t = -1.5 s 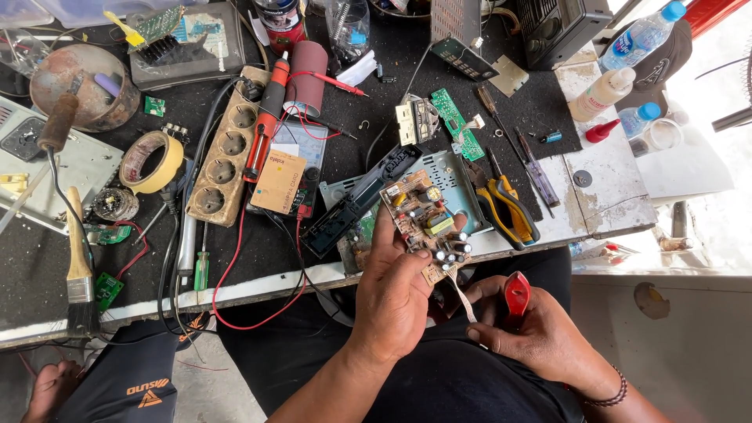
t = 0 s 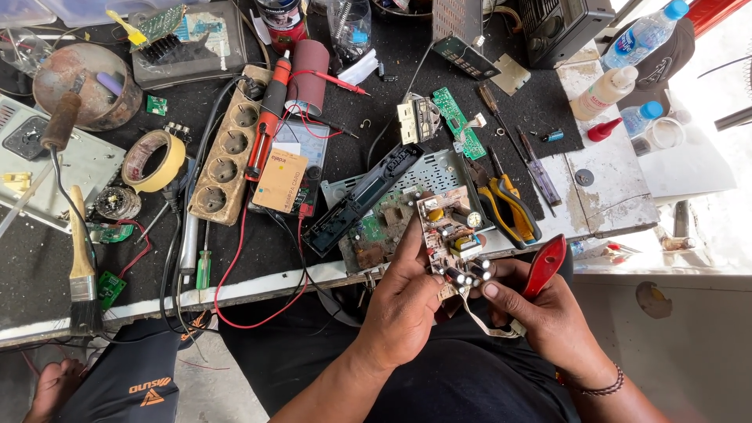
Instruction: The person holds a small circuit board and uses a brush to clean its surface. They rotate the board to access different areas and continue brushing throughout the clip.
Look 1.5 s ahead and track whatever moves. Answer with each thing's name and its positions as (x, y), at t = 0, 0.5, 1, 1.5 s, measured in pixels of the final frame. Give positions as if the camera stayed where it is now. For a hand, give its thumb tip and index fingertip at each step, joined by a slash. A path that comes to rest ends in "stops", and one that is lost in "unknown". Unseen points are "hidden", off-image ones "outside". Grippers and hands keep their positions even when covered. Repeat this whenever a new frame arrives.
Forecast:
small brown circuit board with capacitors: (454, 239) (459, 244) (455, 258) (463, 275)
red-handled brush: (542, 273) (544, 271) (551, 262) (547, 235)
left hand: (440, 277)/(432, 206) (446, 275)/(434, 204) (427, 261)/(444, 227) (463, 289)/(473, 234)
right hand: (487, 287)/(480, 285) (488, 288)/(487, 291) (501, 284)/(497, 287) (520, 259)/(518, 260)

